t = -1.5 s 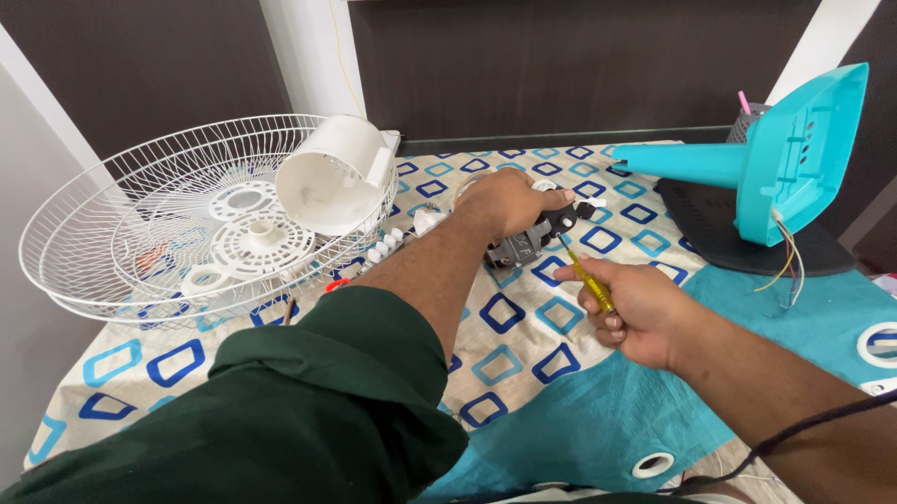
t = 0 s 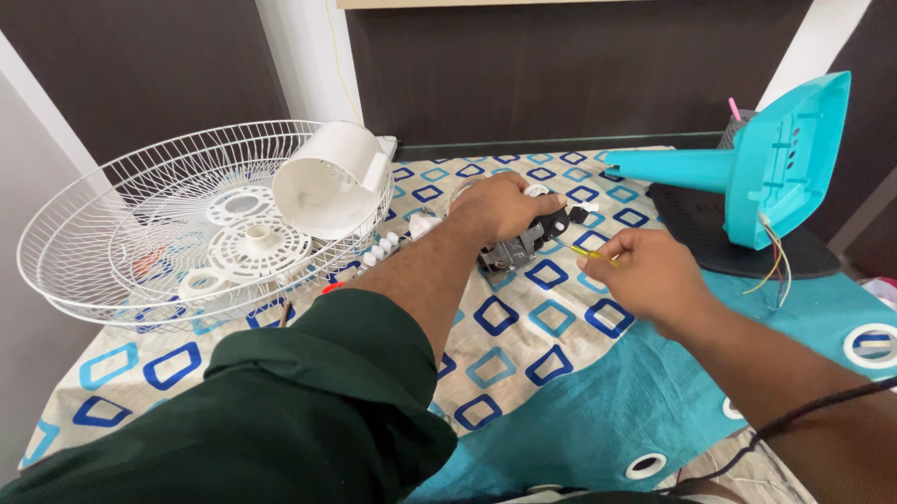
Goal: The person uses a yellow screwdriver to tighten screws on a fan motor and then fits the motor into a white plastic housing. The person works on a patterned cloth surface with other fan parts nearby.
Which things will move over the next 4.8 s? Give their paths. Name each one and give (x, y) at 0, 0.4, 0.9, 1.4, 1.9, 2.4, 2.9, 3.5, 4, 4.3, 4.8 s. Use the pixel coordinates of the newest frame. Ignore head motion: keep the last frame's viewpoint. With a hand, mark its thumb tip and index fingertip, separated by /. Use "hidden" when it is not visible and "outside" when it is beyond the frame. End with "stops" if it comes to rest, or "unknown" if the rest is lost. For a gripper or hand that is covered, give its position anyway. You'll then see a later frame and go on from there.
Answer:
yellow screwdriver: (589, 253) (624, 254) (633, 251) (616, 223) (597, 222) (597, 225) (592, 227) (598, 222) (603, 224) (628, 222) (625, 264)
left hand: (564, 202)/(520, 195) (560, 213)/(526, 198) (532, 277)/(514, 197) (519, 294)/(521, 215) (525, 293)/(525, 217) (528, 292)/(520, 212) (529, 288)/(521, 211) (523, 284)/(512, 207) (521, 283)/(509, 204) (507, 286)/(485, 199) (428, 275)/(420, 260)
right hand: (587, 268)/(605, 276) (630, 246)/(615, 268) (637, 243)/(619, 264) (579, 257)/(584, 230) (565, 259)/(578, 231) (572, 249)/(585, 252) (563, 245)/(575, 250) (565, 236)/(585, 241) (569, 236)/(582, 242) (632, 210)/(610, 215) (611, 271)/(622, 263)

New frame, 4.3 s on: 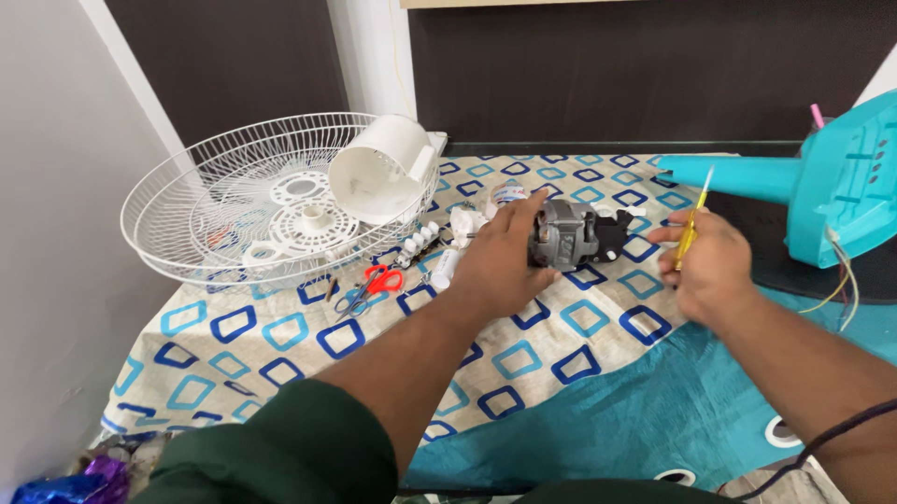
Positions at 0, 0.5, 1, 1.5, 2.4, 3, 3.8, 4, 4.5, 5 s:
yellow screwdriver: (691, 224) (683, 268) (690, 277) (700, 290) stops
grey metal fan motor: (569, 235) (570, 232) (551, 227) (579, 248) (588, 274) (600, 271) (599, 275) (602, 276) (603, 272) (595, 279)
left hand: (555, 278)/(540, 189) (477, 258)/(470, 244) (473, 273)/(464, 256) (498, 273)/(481, 233) (530, 265)/(517, 232) (606, 295)/(562, 235) (607, 298)/(567, 240) (607, 298)/(569, 238) (606, 296)/(566, 238) (589, 269)/(547, 214)
right hand: (696, 213)/(671, 216) (666, 275)/(679, 268) (531, 265)/(571, 201) (578, 288)/(604, 218) (614, 274)/(634, 268) (607, 220)/(601, 227) (688, 206)/(663, 225) (639, 220)/(616, 235) (689, 221)/(679, 225) (669, 225)/(674, 218)

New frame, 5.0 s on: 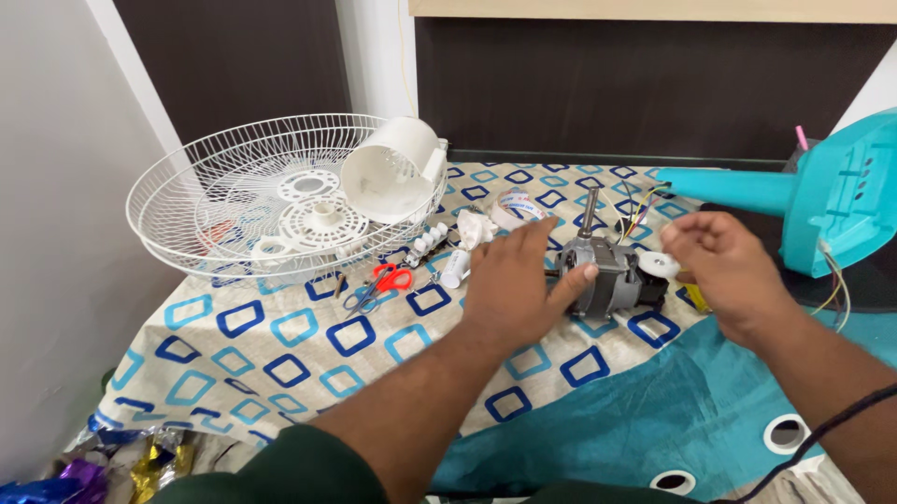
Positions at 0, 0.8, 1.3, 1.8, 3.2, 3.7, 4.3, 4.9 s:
grey metal fan motor: (600, 277) (603, 277) (600, 278) (600, 279) (639, 232) (645, 248) (628, 270) (632, 241)
white plastic motor housing: (392, 171) (400, 165) (482, 117) (468, 198) (508, 207) (531, 205) (499, 176) (509, 219)
left hand: (591, 271)/(549, 218) (402, 137)/(361, 162) (430, 119)/(465, 148) (450, 210)/(482, 236) (523, 234)/(493, 233) (550, 225)/(503, 232) (532, 194)/(466, 206) (553, 229)/(466, 231)
right hand: (665, 231)/(668, 225) (619, 315)/(619, 258) (615, 314)/(628, 242) (619, 310)/(632, 245) (675, 188)/(631, 210) (685, 202)/(623, 217) (653, 224)/(613, 236) (686, 221)/(625, 222)

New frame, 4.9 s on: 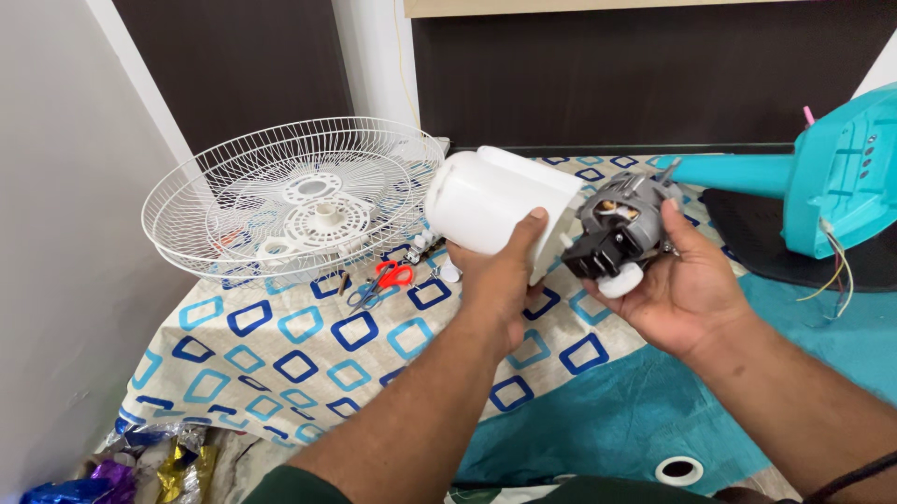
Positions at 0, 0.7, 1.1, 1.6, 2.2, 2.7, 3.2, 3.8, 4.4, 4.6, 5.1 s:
grey metal fan motor: (622, 224) (629, 213) (626, 210) (618, 205) (605, 202) (606, 185) (643, 231) (642, 261) (622, 237) (632, 213) (616, 219)
white plastic motor housing: (502, 207) (523, 230) (526, 230) (517, 225) (505, 223) (506, 205) (561, 167) (577, 189) (522, 205) (535, 208) (547, 215)
left hand: (542, 214)/(461, 222) (576, 231)/(503, 250) (574, 224)/(582, 237) (566, 229)/(567, 236) (551, 226)/(553, 234) (548, 210)/(552, 220) (614, 199)/(544, 199) (586, 193)/(499, 184) (516, 168)/(512, 217) (528, 167)/(539, 206) (534, 178)/(564, 208)
right hand: (673, 201)/(616, 207) (651, 206)/(612, 212) (631, 205)/(615, 201) (673, 200)/(621, 194) (733, 202)/(613, 210) (792, 224)/(635, 184) (658, 190)/(610, 202) (656, 213)/(599, 240) (649, 223)/(617, 218) (642, 217)/(639, 180) (603, 247)/(618, 195)

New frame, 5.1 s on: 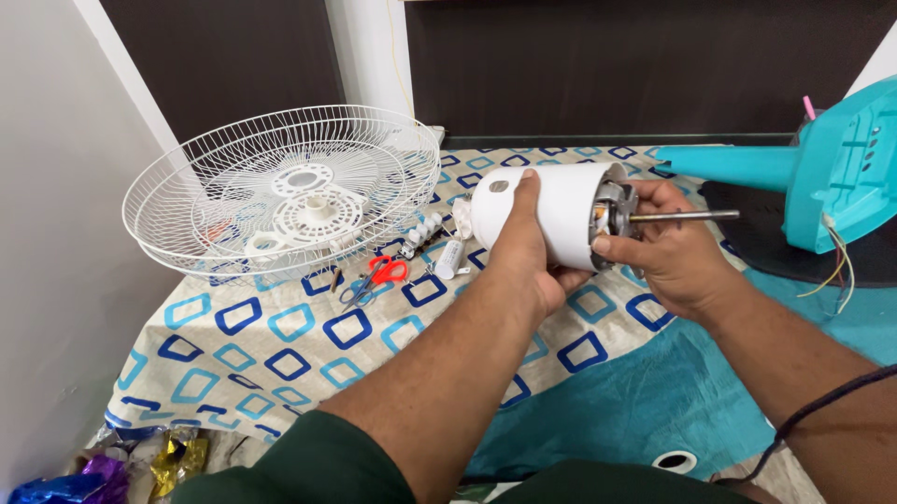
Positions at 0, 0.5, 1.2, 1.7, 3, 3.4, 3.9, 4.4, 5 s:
grey metal fan motor: (614, 217) (584, 229) (614, 241) hidden (618, 260) (606, 267) hidden hidden (593, 237)
white plastic motor housing: (544, 213) (531, 218) (544, 214) (562, 213) (563, 215) (563, 216) (576, 223) (585, 224) (509, 201)
left hand: (530, 175)/(561, 205) (509, 183)/(546, 206) (542, 205)/(516, 207) (560, 208)/(535, 206) (559, 204)/(550, 207) (550, 204)/(546, 213) (589, 229)/(546, 211) (603, 246)/(549, 212) (481, 198)/(511, 206)
right hand: (601, 245)/(616, 192) (602, 276)/(600, 199) (570, 261)/(591, 283) (592, 220)/(609, 247) (622, 228)/(608, 273) (626, 235)/(617, 277) (646, 233)/(623, 268) (671, 234)/(621, 261) (654, 233)/(617, 265)

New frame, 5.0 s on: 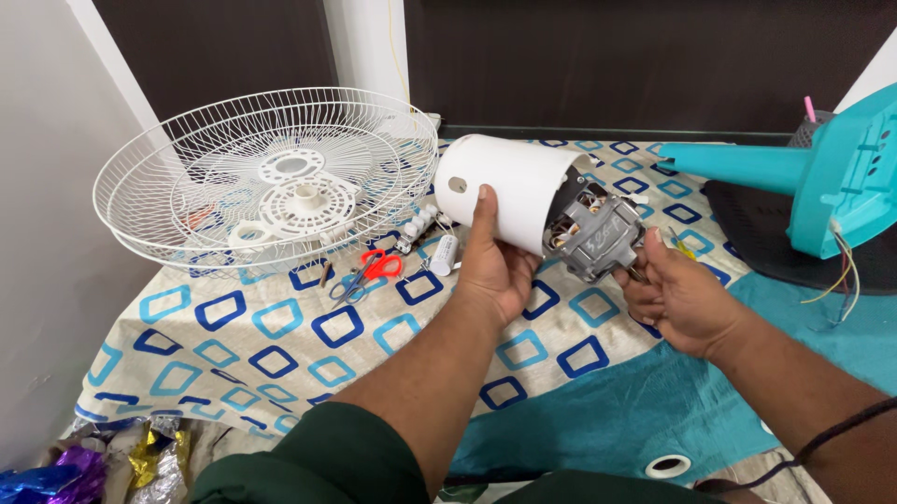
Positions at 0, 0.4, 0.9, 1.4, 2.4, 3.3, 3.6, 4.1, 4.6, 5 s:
grey metal fan motor: (594, 231) (603, 227) (597, 243) (570, 251) (572, 252) (591, 261) (590, 262) (591, 265) (605, 251) (595, 257)
white plastic motor housing: (510, 192) (505, 191) (539, 189) (516, 188) (516, 188) (529, 185) (527, 186) (538, 180) (529, 179) (550, 190)
left hand: (482, 187)/(512, 197) (471, 186)/(509, 198) (513, 189)/(528, 196) (483, 188)/(524, 195) (472, 187)/(531, 190) (488, 186)/(536, 192) (489, 187)/(537, 195) (506, 188)/(527, 191) (502, 186)/(537, 193) (520, 188)/(558, 208)
right hand: (658, 229)/(618, 261) (668, 227)/(631, 255) (641, 236)/(617, 280) (601, 267)/(608, 272) (551, 283)/(574, 208) (576, 274)/(593, 211) (577, 275)/(596, 210) (579, 268)/(595, 212) (593, 234)/(595, 201) (589, 230)/(592, 201)

